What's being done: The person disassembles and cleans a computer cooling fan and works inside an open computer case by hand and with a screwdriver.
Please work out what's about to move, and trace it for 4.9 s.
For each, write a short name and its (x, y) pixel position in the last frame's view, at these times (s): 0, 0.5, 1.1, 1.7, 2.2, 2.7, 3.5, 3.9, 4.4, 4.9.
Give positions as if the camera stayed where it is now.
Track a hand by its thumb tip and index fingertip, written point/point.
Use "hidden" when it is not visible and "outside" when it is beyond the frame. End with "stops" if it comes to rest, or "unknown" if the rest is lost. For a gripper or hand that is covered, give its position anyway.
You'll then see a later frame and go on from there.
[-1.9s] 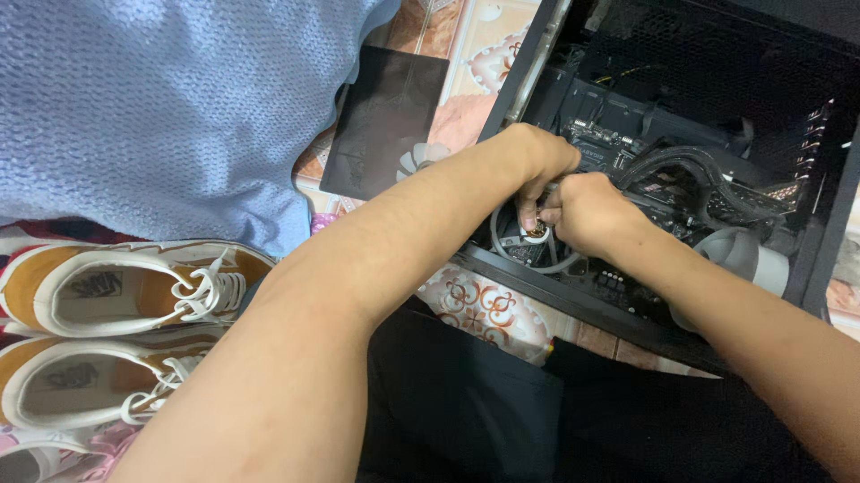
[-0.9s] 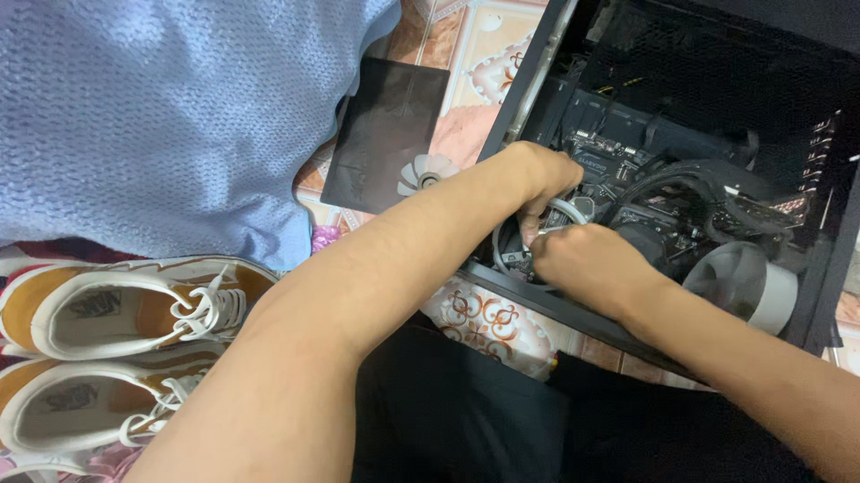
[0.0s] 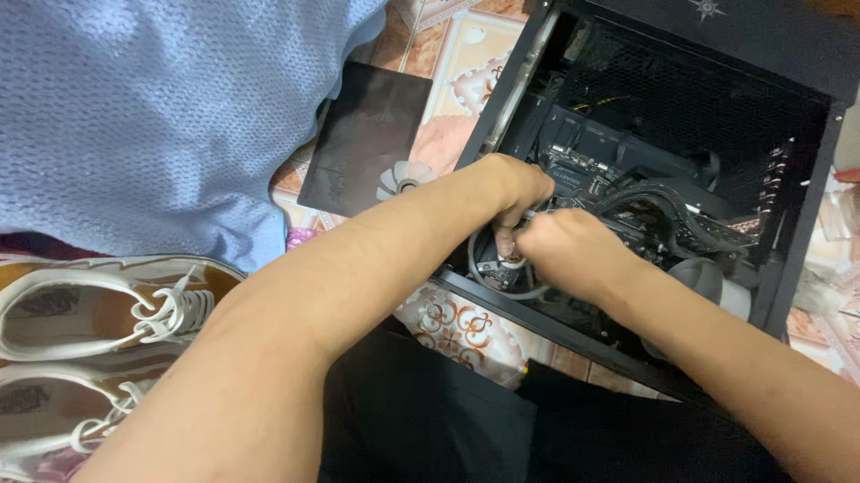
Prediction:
small white stick: hidden hidden hidden hidden hidden hidden hidden hidden (538, 150) (764, 308)
left hand: (501, 257)/(522, 213) (504, 259)/(523, 213) (503, 260)/(520, 219) (511, 260)/(504, 220) (516, 251)/(509, 229) (503, 249)/(520, 197) (503, 247)/(511, 199) (510, 242)/(529, 205) (549, 166)/(545, 143) (791, 251)/(782, 276)
right hand: (541, 248)/(541, 254) (534, 255)/(540, 262) (553, 255)/(547, 259) (592, 276)/(614, 305) (572, 281)/(572, 279) (542, 243)/(542, 247) (538, 268)/(548, 280) (601, 275)/(601, 265) (754, 351)/(738, 345) outside

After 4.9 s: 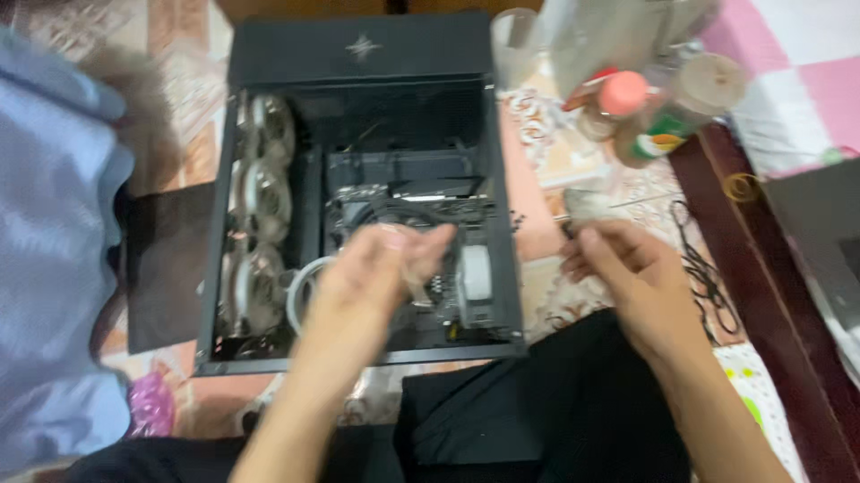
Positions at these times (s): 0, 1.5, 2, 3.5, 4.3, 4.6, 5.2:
white fan blade rotor: hidden (250, 284) (69, 264) (311, 361) (298, 365) (309, 360) (316, 363)
left hand: (399, 238)/(422, 252) (234, 291)/(209, 280) (43, 278)/(3, 253) (274, 423)/(241, 360) (250, 426)/(247, 352) (269, 416)/(250, 368) (283, 408)/(258, 372)
right hand: (584, 238)/(573, 237) (262, 266)/(265, 257) (371, 288)/(361, 282) (276, 426)/(246, 358) (268, 432)/(253, 358) (277, 427)/(273, 336) (281, 421)/(283, 326)

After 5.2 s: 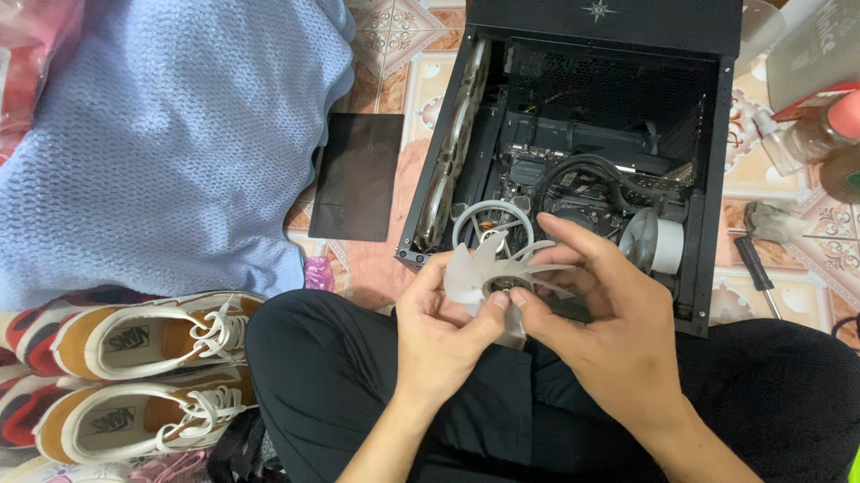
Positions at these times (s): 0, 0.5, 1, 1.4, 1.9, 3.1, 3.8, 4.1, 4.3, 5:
white fan blade rotor: (503, 278) (497, 281) (494, 291) (491, 294) (488, 292) (510, 231) (493, 231) (492, 237) (490, 236) (489, 244)
left hand: (503, 294)/(484, 260) (496, 300)/(480, 270) (492, 313)/(476, 274) (490, 319)/(474, 279) (483, 311)/(470, 273) (490, 236)/(528, 234) (376, 109)/(382, 94) (372, 126)/(378, 115) (380, 130)/(385, 119) (442, 161)/(440, 149)
right hand: (518, 298)/(545, 221) (513, 301)/(537, 231) (514, 320)/(546, 239) (509, 328)/(542, 243) (506, 316)/(534, 237) (532, 235)/(521, 179) (491, 220)/(480, 201) (490, 227)/(476, 206) (486, 226)/(487, 200) (485, 248)/(492, 232)

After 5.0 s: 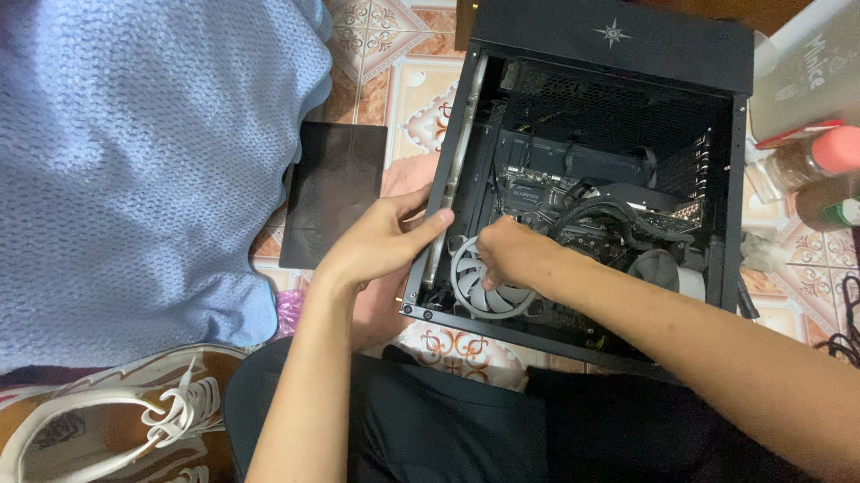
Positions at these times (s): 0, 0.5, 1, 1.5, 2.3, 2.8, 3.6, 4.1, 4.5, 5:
round grey fan frame with motor: (492, 279) (491, 277) (490, 275) (496, 271) (517, 275) (520, 276) stops
white fan blade rotor: (490, 280) (491, 278) (490, 279) (491, 273) (504, 279) stops
left hand: (463, 214)/(451, 191) (457, 213)/(456, 186) (463, 217)/(454, 187) (470, 203)/(484, 121) (497, 287)/(499, 261) (504, 294)/(506, 282) (552, 221)/(503, 250) (556, 210)/(505, 226) (573, 214)/(515, 234) (562, 210)/(507, 234)
right hand: (487, 286)/(494, 268) (491, 287)/(497, 273) (489, 282)/(493, 270) (492, 292)/(505, 285) (496, 297)/(504, 288) (512, 299)/(514, 289) (557, 303)/(552, 299) (548, 312)/(545, 314) (547, 308)/(536, 282) (541, 307)/(527, 257)

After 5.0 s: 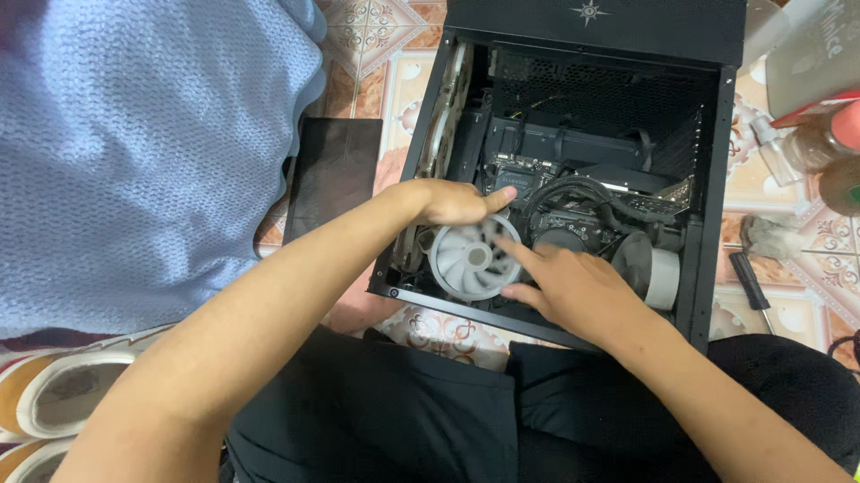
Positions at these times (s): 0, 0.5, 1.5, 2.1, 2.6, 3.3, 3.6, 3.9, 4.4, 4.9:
left hand: (521, 189)/(481, 217) (518, 188)/(488, 215) (514, 188)/(483, 215) (516, 189)/(484, 218) (516, 189)/(484, 217) (517, 188)/(484, 217) (520, 188)/(486, 217) (518, 228)/(479, 223) (475, 289)/(469, 272) (468, 292)/(460, 279)
right hand: (506, 287)/(497, 239) (504, 288)/(497, 248) (502, 281)/(535, 296) (503, 281)/(494, 228) (505, 286)/(521, 290) (507, 278)/(502, 237) (507, 282)/(543, 304) (487, 291)/(529, 270) (494, 290)/(515, 272) (474, 296)/(512, 291)

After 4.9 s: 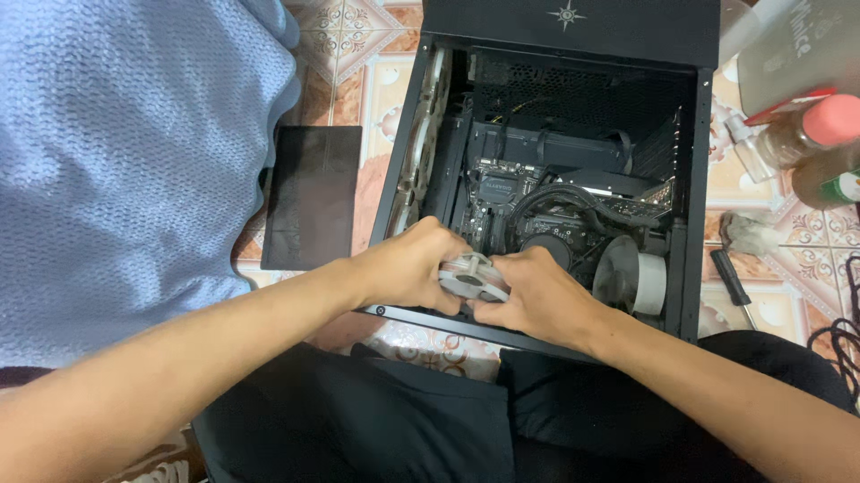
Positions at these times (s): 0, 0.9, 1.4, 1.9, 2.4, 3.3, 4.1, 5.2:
left hand: (457, 304)/(447, 291) (451, 298)/(449, 282) (475, 274)/(476, 264) (496, 231)/(493, 241) (494, 232)/(489, 243) (496, 231)/(492, 243) (488, 212)/(476, 226) (489, 220)/(470, 239)
right hand: (463, 308)/(501, 300) (467, 302)/(487, 290) (490, 303)/(505, 265) (515, 283)/(499, 266) (507, 307)/(496, 273) (508, 287)/(491, 254) (489, 280)/(502, 297) (495, 280)/(509, 295)

